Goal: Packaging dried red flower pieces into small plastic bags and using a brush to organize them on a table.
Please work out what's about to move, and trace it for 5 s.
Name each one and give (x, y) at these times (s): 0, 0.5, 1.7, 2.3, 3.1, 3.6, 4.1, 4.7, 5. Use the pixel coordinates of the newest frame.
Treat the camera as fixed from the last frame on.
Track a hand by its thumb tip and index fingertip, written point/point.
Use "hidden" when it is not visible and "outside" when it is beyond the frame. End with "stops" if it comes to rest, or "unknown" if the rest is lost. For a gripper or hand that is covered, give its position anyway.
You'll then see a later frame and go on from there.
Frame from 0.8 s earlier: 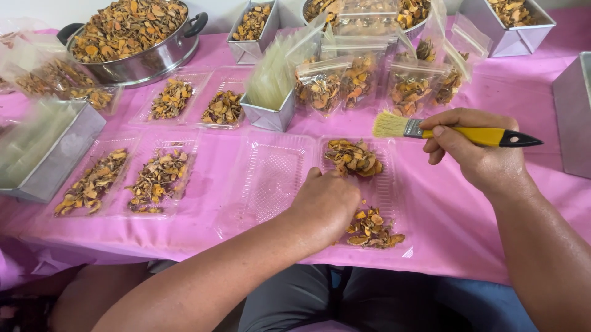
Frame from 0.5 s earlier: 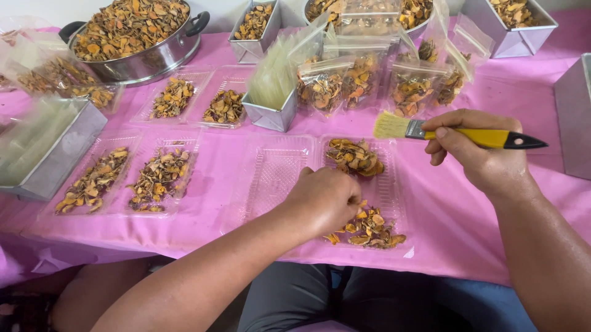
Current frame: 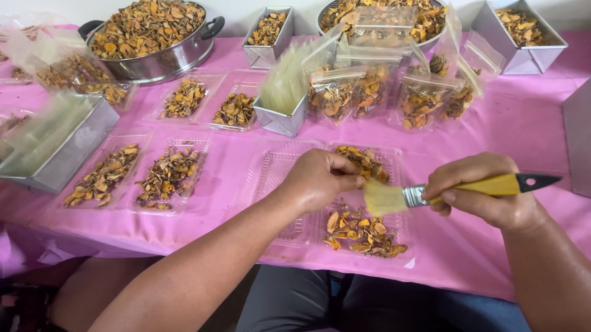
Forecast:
yellow-handled paintbrush: (462, 189) (470, 169) (468, 150) (465, 155) (463, 155) (464, 154) (446, 192) (461, 181) (458, 175)
dried orange slice: (361, 182) (360, 172) (360, 146) hidden hidden hidden hidden hidden hidden
left hand: (363, 181)/(363, 176) (360, 175)/(361, 171) (361, 153)/(361, 146) (340, 150)/(345, 161) (354, 233)/(359, 246) (346, 224)/(352, 234) (351, 183)/(356, 176) (354, 182)/(357, 178) (349, 172)/(351, 166)
right hand: (441, 195)/(425, 193) (456, 177)/(437, 168) (446, 153)/(433, 149) (441, 151)/(429, 150) (439, 151)/(428, 149) (441, 151)/(428, 148) (428, 195)/(411, 191) (445, 183)/(426, 177) (448, 179)/(431, 172)

